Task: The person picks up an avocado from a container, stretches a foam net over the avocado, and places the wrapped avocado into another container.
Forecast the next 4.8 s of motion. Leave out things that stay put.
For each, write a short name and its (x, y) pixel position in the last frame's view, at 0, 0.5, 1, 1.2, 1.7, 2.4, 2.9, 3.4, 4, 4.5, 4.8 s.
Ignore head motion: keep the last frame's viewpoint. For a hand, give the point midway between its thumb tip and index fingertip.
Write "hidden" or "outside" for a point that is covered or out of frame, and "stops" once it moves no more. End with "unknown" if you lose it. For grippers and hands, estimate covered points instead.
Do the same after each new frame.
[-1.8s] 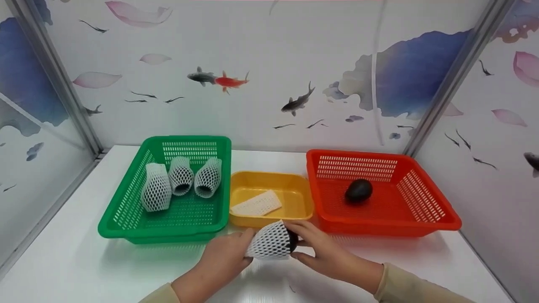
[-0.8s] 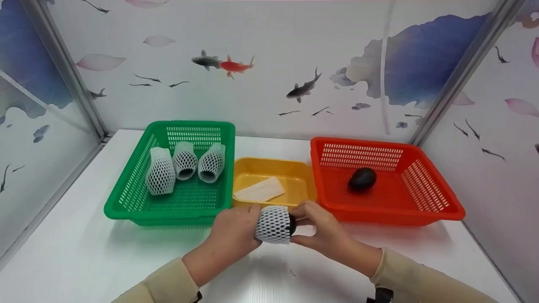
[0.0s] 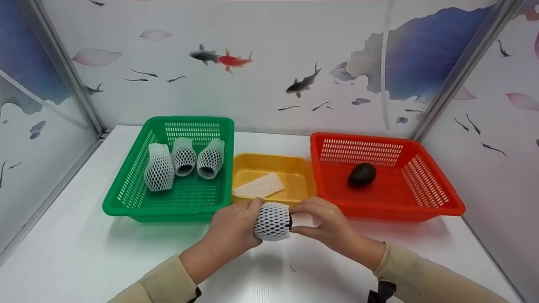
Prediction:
dark avocado: (275, 221) (273, 222) (276, 222) (276, 221) (271, 224) (273, 223) (276, 215) (276, 208) (257, 194) (229, 173) (219, 169)
white foam net: (272, 221) (275, 222) (280, 221) (281, 221) (277, 223) (277, 222) (280, 216) (279, 207) (261, 190) (233, 170) (222, 167)
left hand: (267, 220) (273, 221) (278, 221) (280, 221) (274, 223) (272, 222) (275, 214) (283, 208) (263, 195) (234, 175) (223, 170)
right hand: (293, 223) (291, 224) (286, 224) (285, 224) (296, 211) (290, 222) (294, 218) (287, 217) (265, 205) (233, 212) (223, 213)

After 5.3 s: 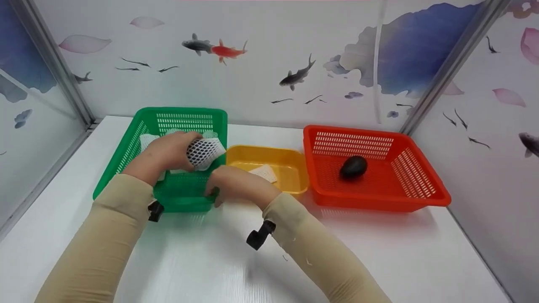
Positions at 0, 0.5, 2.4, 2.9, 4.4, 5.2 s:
dark avocado: (202, 153) (195, 156) (195, 166) (195, 165) (185, 166) (185, 166)
white foam net: (205, 152) (198, 156) (196, 166) (195, 165) (187, 166) (187, 166)
left hand: (205, 156) (195, 158) (193, 164) (197, 163) (286, 165) (332, 199)
right hand: (214, 202) (214, 201) (215, 202) (215, 204) (297, 175) (336, 171)

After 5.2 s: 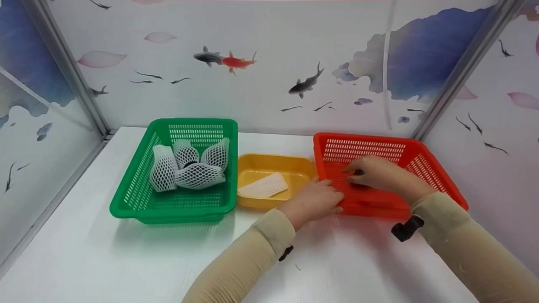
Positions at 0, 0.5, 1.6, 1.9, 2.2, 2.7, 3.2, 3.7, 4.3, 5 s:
dark avocado: (360, 174) (360, 174) (364, 172) (362, 169) (359, 166) (360, 171) (359, 173) (355, 171) (347, 169) (329, 178)
left hand: (344, 207) (348, 209) (348, 209) (348, 208) (348, 209) (348, 208) (347, 208) (345, 208) (337, 179) (329, 181)
right hand: (348, 179) (360, 175) (367, 170) (366, 172) (362, 169) (363, 174) (365, 178) (358, 174) (353, 176) (330, 182)

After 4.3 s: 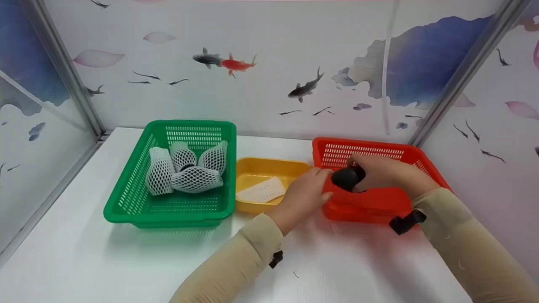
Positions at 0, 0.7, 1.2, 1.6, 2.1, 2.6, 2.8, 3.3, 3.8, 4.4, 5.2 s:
dark avocado: (348, 177) (330, 185) (313, 195) (306, 201) (298, 216) (291, 229) (288, 234) (289, 236) (290, 233) stops
left hand: (336, 185) (329, 188) (314, 194) (308, 200) (294, 217) (292, 225) (287, 227) (280, 232) (284, 228) (281, 232) (287, 201)
right hand: (352, 182) (330, 188) (314, 197) (313, 203) (308, 220) (304, 230) (305, 237) (306, 239) (303, 234) (303, 233) (301, 227)

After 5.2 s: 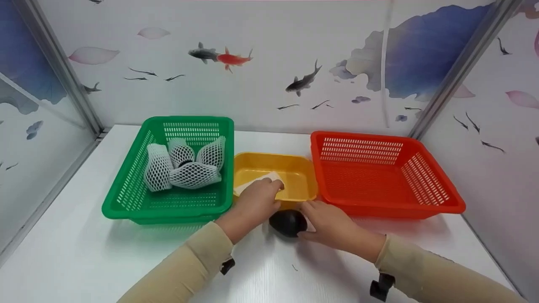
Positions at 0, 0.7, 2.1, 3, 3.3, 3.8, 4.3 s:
white foam net: (255, 183) (262, 183) (272, 176) (285, 173) (286, 179) (280, 196) (273, 222)
left hand: (285, 195) (281, 186) (272, 182) (283, 180) (281, 183) (277, 197) (267, 224)

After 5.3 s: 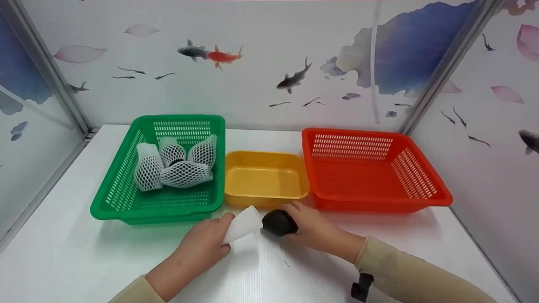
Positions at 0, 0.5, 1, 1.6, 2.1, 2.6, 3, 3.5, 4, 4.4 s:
dark avocado: (280, 222) (292, 228) (294, 230) (293, 236) (285, 238) (282, 239) (280, 233) (277, 229) (272, 227) (269, 225)
white foam net: (243, 225) (241, 229) (246, 236) (251, 234) (263, 237) (271, 239) (268, 233) (266, 229) (265, 227) (269, 225)
left hand: (236, 235) (235, 238) (238, 239) (244, 234) (251, 239) (259, 241) (259, 236) (259, 231) (263, 228) (270, 222)
right hand: (285, 223) (296, 230) (300, 232) (297, 238) (290, 241) (291, 242) (293, 235) (296, 232) (289, 232) (286, 232)

